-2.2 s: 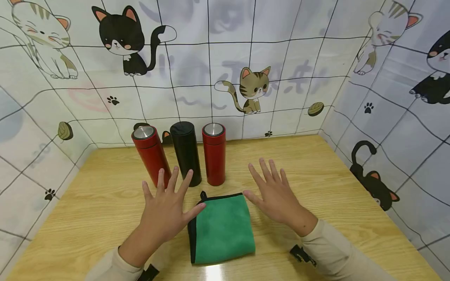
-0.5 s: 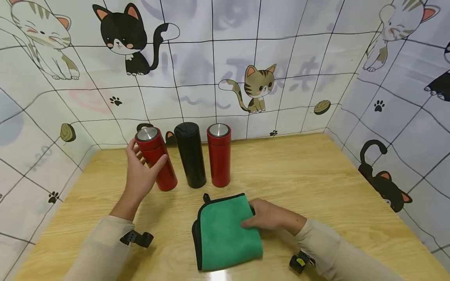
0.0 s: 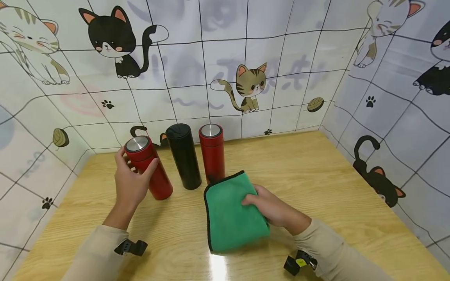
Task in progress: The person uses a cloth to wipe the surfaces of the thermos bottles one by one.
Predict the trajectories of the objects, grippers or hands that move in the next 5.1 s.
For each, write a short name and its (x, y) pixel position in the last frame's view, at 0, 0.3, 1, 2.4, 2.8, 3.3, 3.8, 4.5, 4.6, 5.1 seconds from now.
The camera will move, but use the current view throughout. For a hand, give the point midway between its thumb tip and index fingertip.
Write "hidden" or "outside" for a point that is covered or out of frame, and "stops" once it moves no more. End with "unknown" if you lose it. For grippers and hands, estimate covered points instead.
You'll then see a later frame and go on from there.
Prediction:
red thermos bottle: (150, 169) (156, 182) (204, 197) (221, 202) (220, 202) stops
green cloth with black trim: (235, 212) (239, 200) (241, 194) (246, 200) (245, 203) (244, 206) (244, 204) (240, 207) stops
left hand: (145, 152) (152, 165) (204, 182) (222, 187) (222, 187) (222, 187) (221, 186) stops
right hand: (241, 201) (245, 190) (248, 184) (241, 202) (238, 203) stops

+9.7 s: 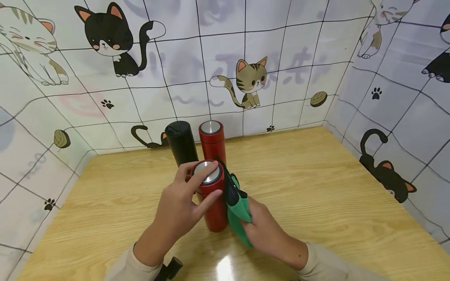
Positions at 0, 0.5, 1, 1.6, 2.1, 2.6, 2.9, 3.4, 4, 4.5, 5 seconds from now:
red thermos bottle: (213, 197) (212, 197) (214, 197) (214, 197) (214, 197) (215, 199) (214, 199) (214, 196) (196, 198) (185, 208) (183, 214)
green cloth with black trim: (238, 208) (240, 204) (241, 203) (238, 208) (242, 205) (241, 208) (239, 210) (240, 211) (249, 193) (239, 198) (241, 201)
left hand: (221, 178) (214, 179) (217, 179) (220, 178) (216, 181) (221, 183) (221, 183) (220, 179) (221, 184) (223, 190) (224, 196)
right hand: (235, 206) (239, 199) (238, 196) (235, 205) (238, 206) (236, 214) (235, 215) (236, 205) (249, 194) (246, 197) (244, 200)

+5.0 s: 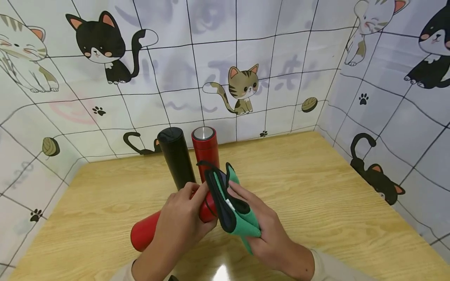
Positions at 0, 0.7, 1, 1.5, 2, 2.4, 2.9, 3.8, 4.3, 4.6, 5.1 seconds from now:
red thermos bottle: (176, 220) (180, 226) (181, 227) (182, 227) (178, 225) (188, 218) (183, 217) (188, 205) (137, 167) (133, 167) (133, 168)
green cloth with black trim: (233, 205) (232, 202) (231, 204) (238, 208) (236, 206) (243, 204) (224, 232) (224, 235) (217, 236) (217, 235) (222, 225)
left hand: (217, 201) (218, 210) (221, 210) (220, 210) (216, 208) (220, 201) (193, 192) (185, 187) (135, 151) (131, 143) (130, 146)
right hand: (237, 204) (239, 203) (237, 205) (240, 204) (237, 201) (245, 196) (228, 213) (225, 216) (222, 218) (223, 217) (226, 212)

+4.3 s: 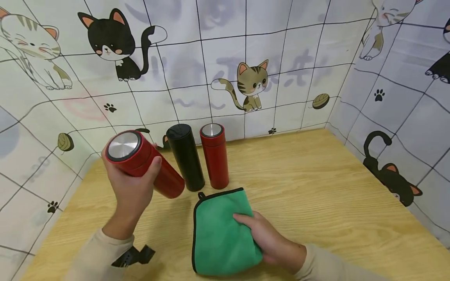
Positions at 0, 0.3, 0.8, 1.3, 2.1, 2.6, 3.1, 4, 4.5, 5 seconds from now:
black thermos bottle: (187, 158) (187, 158) (187, 158) (187, 158) (187, 156) (182, 173) (210, 199) stops
green cloth with black trim: (224, 233) (225, 233) (229, 223) (232, 215) (236, 209) (243, 199) (250, 189) (243, 207) (244, 202) (241, 208)
left hand: (145, 148) (141, 141) (140, 143) (135, 143) (181, 131) (183, 148) (210, 176) (222, 180) (220, 183) (217, 181)
right hand: (230, 215) (230, 215) (234, 209) (238, 202) (243, 196) (252, 187) (257, 184) (234, 210) (244, 202) (231, 212)

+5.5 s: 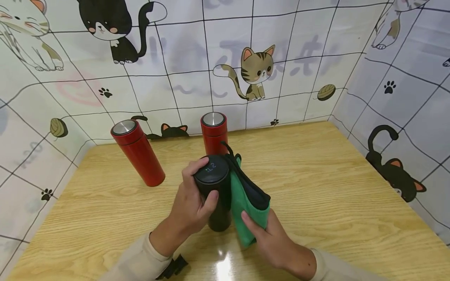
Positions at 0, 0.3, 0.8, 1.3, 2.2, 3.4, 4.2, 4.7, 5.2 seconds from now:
black thermos bottle: (215, 194) (218, 195) (220, 196) (221, 195) (220, 194) (217, 195) (221, 194) (225, 195) (220, 189)
green cloth with black trim: (248, 201) (249, 200) (251, 201) (251, 199) (247, 203) (245, 206) (249, 203) (255, 200) (258, 191)
left hand: (215, 173) (216, 177) (220, 180) (225, 176) (219, 174) (216, 174) (221, 176) (228, 177) (230, 180)
right hand: (241, 203) (239, 205) (242, 201) (242, 206) (237, 203) (235, 202) (238, 201) (244, 202) (255, 194)

